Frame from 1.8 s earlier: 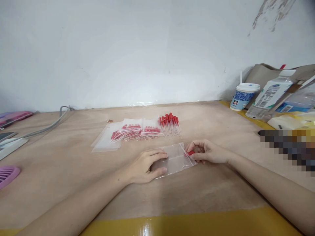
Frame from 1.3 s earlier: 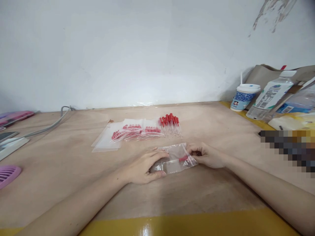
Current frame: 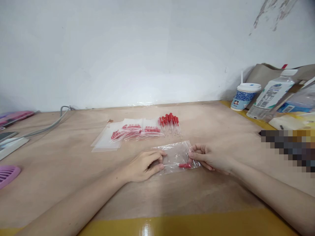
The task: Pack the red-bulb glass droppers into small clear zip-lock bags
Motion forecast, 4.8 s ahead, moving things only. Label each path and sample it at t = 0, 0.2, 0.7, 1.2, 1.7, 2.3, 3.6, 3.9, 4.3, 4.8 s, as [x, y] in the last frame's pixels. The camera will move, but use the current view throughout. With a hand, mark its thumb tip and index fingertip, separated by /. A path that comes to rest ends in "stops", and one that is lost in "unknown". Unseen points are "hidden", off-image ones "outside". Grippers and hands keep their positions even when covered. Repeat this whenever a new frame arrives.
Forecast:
red-bulb glass dropper: hidden hidden [179, 125] [183, 125] [201, 136] [201, 141] [179, 158] [177, 160] stops
left hand: [164, 167]/[162, 167] [164, 169]/[159, 169] [164, 172]/[172, 165] [165, 172]/[172, 165] [164, 169]/[173, 165] [164, 168]/[173, 159] [164, 169]/[173, 154] stops
right hand: [188, 154]/[191, 155] [189, 149]/[190, 147] [179, 125]/[183, 122] [178, 124]/[181, 120] [197, 136]/[201, 126] [199, 138]/[205, 132] [188, 157]/[188, 156] [189, 152]/[187, 157] [188, 153]/[193, 155] [189, 151]/[194, 150]

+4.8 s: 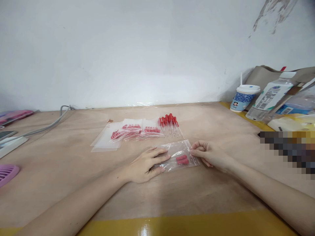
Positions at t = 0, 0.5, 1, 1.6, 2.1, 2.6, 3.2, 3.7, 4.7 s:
red-bulb glass dropper: hidden hidden [178, 126] [193, 130] [196, 137] [189, 148] [176, 154] stops
right hand: [189, 151]/[193, 151] [184, 130]/[186, 130] [173, 122]/[178, 124] [191, 124]/[194, 126] [197, 135]/[202, 132] [198, 148]/[200, 146] [186, 153]/[184, 154] [185, 129]/[188, 129] [183, 127]/[182, 124]

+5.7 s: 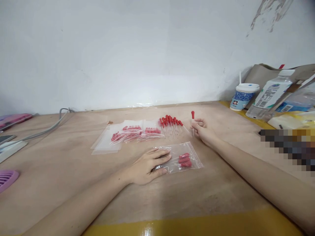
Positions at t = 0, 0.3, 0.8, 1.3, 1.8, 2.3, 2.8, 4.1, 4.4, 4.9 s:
red-bulb glass dropper: [193, 123] [204, 135] [191, 148] [184, 155] [177, 155] stops
red-bulb glass dropper: [184, 127] [184, 127] [184, 127] [184, 127] [184, 127] [184, 127] [185, 126] [190, 149] [185, 147] [181, 151]
right hand: [193, 124]/[197, 120] [198, 138]/[209, 123] [197, 143]/[197, 141] [194, 153]/[193, 149] [186, 152]/[189, 153] [192, 151]/[190, 154] [183, 127]/[187, 125] [196, 152]/[195, 148] [189, 148]/[188, 146] [185, 149]/[189, 147]

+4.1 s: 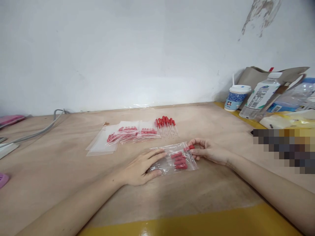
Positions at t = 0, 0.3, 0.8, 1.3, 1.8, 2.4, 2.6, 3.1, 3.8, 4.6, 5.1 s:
clear zip-lock bag: [173, 158] [174, 159] [174, 159] [174, 159] [173, 159] [174, 157] [173, 158] [176, 159] [163, 154] [113, 135] [114, 132]
red-bulb glass dropper: [185, 149] [181, 147] [176, 151] [174, 151] [172, 152] [170, 153] [169, 152] [172, 153] hidden hidden hidden
left hand: [161, 173]/[168, 155] [161, 173]/[168, 154] [161, 173]/[169, 155] [161, 173]/[169, 156] [161, 172]/[169, 156] [161, 172]/[172, 158] [161, 172]/[172, 158] [161, 169]/[169, 155] [161, 152]/[158, 147] [108, 130]/[104, 129] [96, 138]/[91, 141]
right hand: [190, 152]/[190, 148] [184, 148]/[183, 146] [180, 150]/[185, 147] [182, 149]/[183, 149] [186, 149]/[177, 150] [180, 149]/[181, 152] [182, 145]/[187, 149] [183, 153]/[183, 154] [185, 170]/[179, 167] [191, 160]/[188, 158] [191, 159]/[188, 158]

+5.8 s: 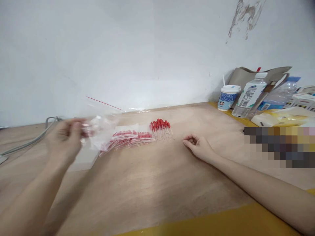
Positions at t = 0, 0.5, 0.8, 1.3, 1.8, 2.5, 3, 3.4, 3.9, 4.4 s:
clear zip-lock bag: [100, 123] [160, 161] [165, 161] [165, 161] [165, 162] [166, 160] [164, 160] [165, 160] [166, 161] [167, 160]
red-bulb glass dropper: hidden [172, 129] [173, 128] [183, 132] [187, 141] [181, 157] [172, 160] [168, 164] stops
left hand: [82, 126]/[86, 122] [154, 173]/[157, 162] [157, 182]/[166, 166] [155, 171]/[161, 162] [155, 172]/[161, 161] [158, 175]/[161, 158] [158, 174]/[161, 159] [157, 173]/[161, 158] [155, 174]/[155, 169] [154, 172]/[164, 166]
right hand: [183, 142]/[184, 141] [169, 130]/[173, 127] [169, 130]/[171, 127] [181, 130]/[181, 123] [185, 138]/[191, 129] [189, 159]/[191, 154] [180, 160]/[182, 158] [180, 152]/[179, 159] [180, 154]/[182, 153] unknown

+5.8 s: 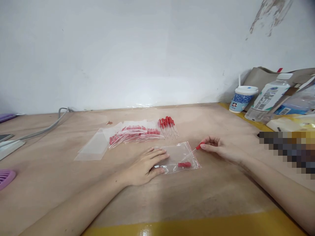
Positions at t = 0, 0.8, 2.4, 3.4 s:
red-bulb glass dropper: [195, 150] [175, 161] stops
red-bulb glass dropper: hidden hidden [185, 125] [189, 150]
right hand: [201, 146]/[202, 146] [188, 157]/[186, 158] [183, 125]/[187, 117] [197, 144]/[198, 142]

